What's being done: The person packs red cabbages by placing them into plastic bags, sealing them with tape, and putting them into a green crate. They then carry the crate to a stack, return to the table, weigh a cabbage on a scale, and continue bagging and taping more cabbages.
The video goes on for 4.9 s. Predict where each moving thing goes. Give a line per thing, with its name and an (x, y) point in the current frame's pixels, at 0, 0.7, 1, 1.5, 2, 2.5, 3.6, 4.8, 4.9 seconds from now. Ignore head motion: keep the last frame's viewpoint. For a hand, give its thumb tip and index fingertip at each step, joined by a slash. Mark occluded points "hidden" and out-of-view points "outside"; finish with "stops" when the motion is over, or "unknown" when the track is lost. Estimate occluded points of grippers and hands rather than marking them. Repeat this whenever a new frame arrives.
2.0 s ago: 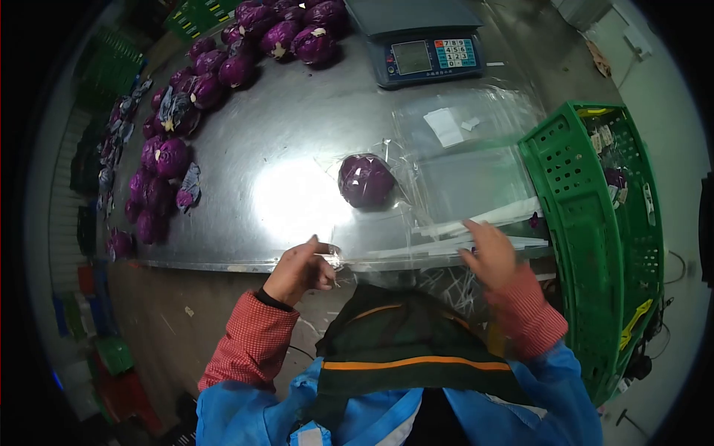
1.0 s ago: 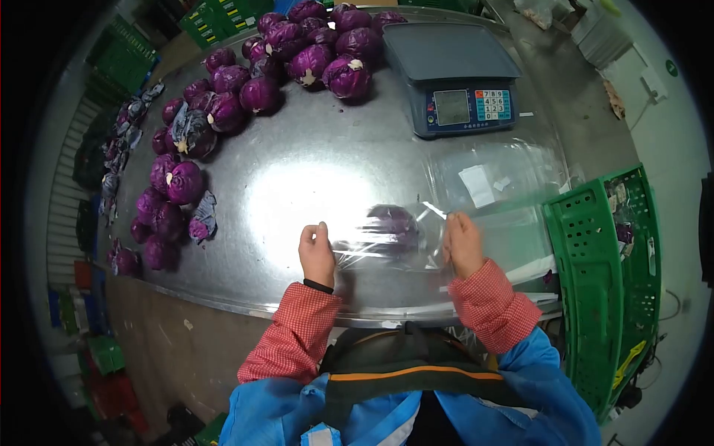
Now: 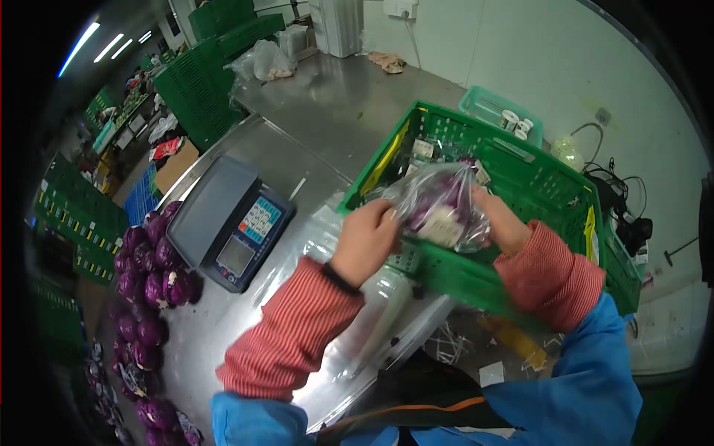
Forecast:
red cabbage: (160, 414) (160, 414) (156, 419) (173, 400) (213, 354) (390, 364) (372, 343) (281, 364) (277, 367)
clear plastic bag: hidden hidden hidden hidden hidden (318, 313) (322, 314) (274, 373) (276, 379)
left hand: (392, 220)/(394, 222) (292, 289)/(284, 278) (155, 402)/(141, 408) (147, 418)/(147, 418) (180, 397)/(172, 385) (347, 339)/(338, 332) (327, 335)/(328, 336) (227, 368)/(232, 369) (225, 369)/(229, 368)
right hand: (467, 189)/(449, 211) (451, 166)/(457, 160) (260, 317)/(260, 309) (169, 389)/(174, 381) (188, 339)/(193, 349) (401, 347)/(378, 340) (385, 325)/(369, 329) (302, 342)/(316, 350) (306, 355)/(321, 362)

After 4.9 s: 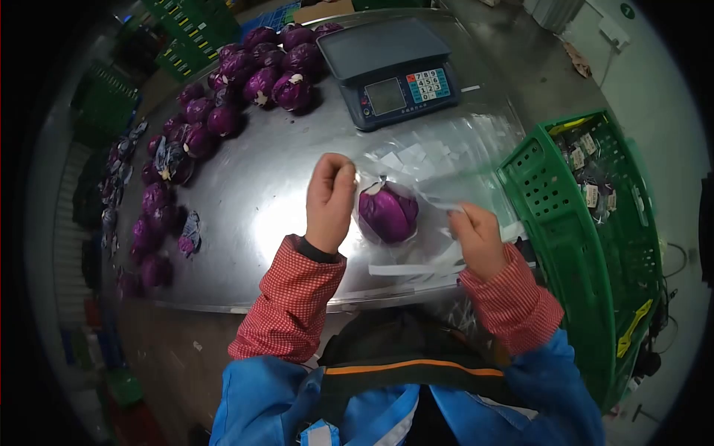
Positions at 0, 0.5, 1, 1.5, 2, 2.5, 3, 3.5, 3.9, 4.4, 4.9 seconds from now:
red cabbage: (387, 212) (392, 233) (392, 233) (392, 233) (392, 233) (392, 233) (392, 233) (384, 208) (388, 245) (439, 205) (590, 221)
clear plastic bag: (402, 217) (412, 265) (413, 273) (414, 278) (409, 281) (406, 272) (409, 261) (385, 207) (387, 242) (463, 208) (600, 218)
white tape backing strip: (413, 270) (435, 324) (436, 327) (471, 317) (468, 320) (536, 310) hidden hidden hidden hidden hidden
left hand: (352, 170)/(355, 174) (391, 291)/(404, 305) (403, 301)/(407, 308) (396, 319)/(397, 325) (392, 322)/(394, 328) (369, 318)/(370, 325) (380, 319)/(372, 306) (307, 189)/(312, 196) (349, 236)/(345, 244) (411, 193)/(415, 201) (611, 203)/(600, 191)
right hand: (454, 214)/(457, 232) (468, 292)/(468, 299) (463, 317)/(475, 310) (422, 350)/(425, 350) (410, 347)/(415, 340) (555, 332)/(557, 325) (457, 289)/(453, 279) (458, 167)/(453, 187) (423, 237)/(430, 245) (497, 229)/(508, 207) (614, 224)/(594, 225)

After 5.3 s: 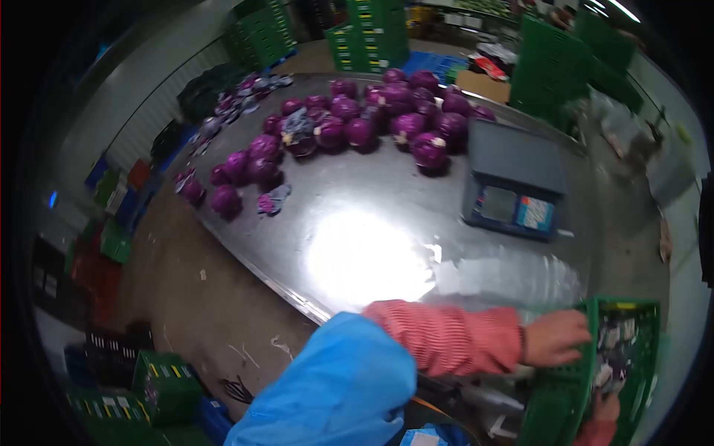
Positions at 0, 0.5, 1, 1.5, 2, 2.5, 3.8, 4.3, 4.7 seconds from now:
red cabbage: (263, 171) (263, 168) (312, 187) (488, 319) (477, 415) (466, 377) (453, 327) (431, 316) (418, 313)
clear plastic bag: hidden hidden hidden hidden (470, 308) (461, 305) (457, 317) (437, 319) (420, 317)
left hand: (567, 352)/(580, 334) (263, 155)/(243, 151) (293, 167)/(295, 167) (421, 273)/(425, 273) (460, 349)/(460, 342) (460, 340)/(460, 339) (440, 302)/(440, 305) (414, 276)/(416, 279) (389, 277)/(391, 280)
right hand: (599, 390)/(603, 394) (393, 242)/(404, 239) (318, 160)/(318, 183) (516, 309)/(499, 296) (508, 413)/(499, 398) (506, 378)/(489, 365) (484, 325)/(488, 330) (466, 326)/(469, 333) (451, 317)/(452, 323)

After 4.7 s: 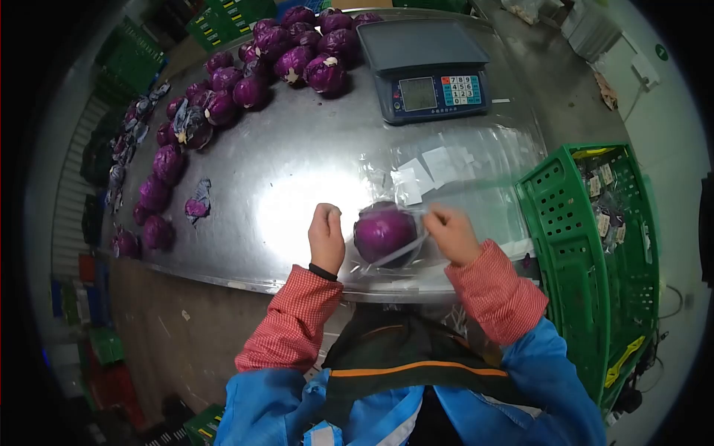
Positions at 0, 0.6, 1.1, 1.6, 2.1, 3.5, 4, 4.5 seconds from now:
red cabbage: (385, 234) (402, 235) (407, 230) (404, 228) (406, 227) (402, 259) stops
clear plastic bag: (388, 236) (410, 240) (413, 247) (409, 235) (409, 236) (404, 302) (407, 301) (413, 297)
white tape backing strip: (396, 254) (430, 273) (421, 293) hidden hidden (384, 362) (444, 358) hidden
left hand: (336, 211)/(339, 213) (370, 220)/(371, 222) (380, 280)/(368, 280) (372, 241)/(383, 264) (366, 234)/(366, 249) (373, 340)/(370, 351) (372, 338)/(370, 350) (363, 338)/(351, 319)
right hand: (422, 221)/(425, 227) (456, 251)/(460, 262) (472, 256)/(476, 263) (437, 227)/(448, 223) (454, 204)/(460, 211) (403, 369)/(404, 358) (384, 374)/(383, 367) (489, 337)/(492, 321)

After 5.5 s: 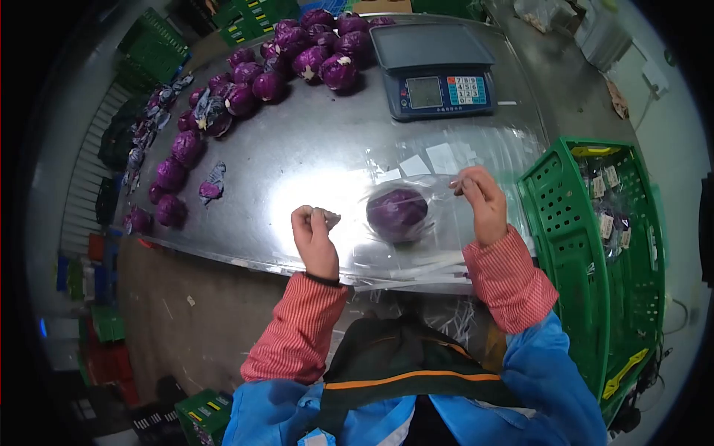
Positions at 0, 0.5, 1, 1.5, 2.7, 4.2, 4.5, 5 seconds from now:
red cabbage: (397, 213) (397, 209) (392, 183) (404, 169) (433, 183) (440, 182) (470, 185) (470, 185)
clear plastic bag: (397, 214) (399, 207) (396, 175) (420, 178) (442, 188) (447, 206) (451, 201) (460, 197)
left hand: (318, 213)/(318, 212) (332, 193)/(338, 198) (329, 132)/(336, 129) (363, 177)/(367, 167) (387, 162)/(395, 152) (371, 208)/(380, 195) (362, 199)/(372, 173) (418, 174)/(427, 139)
right hand: (466, 185)/(460, 187) (466, 164)/(461, 176) (487, 128)/(480, 131) (508, 154)/(501, 154) (532, 176)/(526, 177) (533, 196)/(538, 191) (527, 193)/(528, 182) (527, 187)/(526, 166)

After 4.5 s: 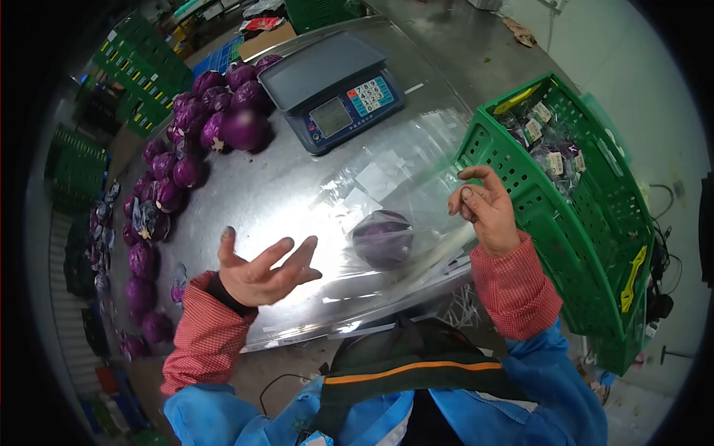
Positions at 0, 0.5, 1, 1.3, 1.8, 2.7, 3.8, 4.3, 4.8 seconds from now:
red cabbage: (383, 239) (383, 239) (383, 239) (383, 239) (383, 239) (363, 218) (392, 212) (619, 175) hidden
clear plastic bag: (395, 229) (402, 226) (430, 226) (422, 219) (385, 213) (367, 210) (387, 215) (615, 174) hidden
left hand: (313, 269)/(310, 245) (349, 240)/(343, 202) (404, 245)/(401, 231) (401, 243)/(403, 232) (311, 204)/(274, 159) (297, 191)/(298, 191) (343, 207)/(347, 204) (600, 147)/(589, 156) (619, 193)/(619, 177)
right hand: (464, 189)/(461, 176) (461, 188)/(453, 166) (456, 183)/(445, 166) (452, 179)/(440, 165) (441, 174)/(443, 131) (437, 164)/(426, 172) (424, 202)/(426, 197) (643, 184)/(617, 177) (606, 178)/(608, 179)

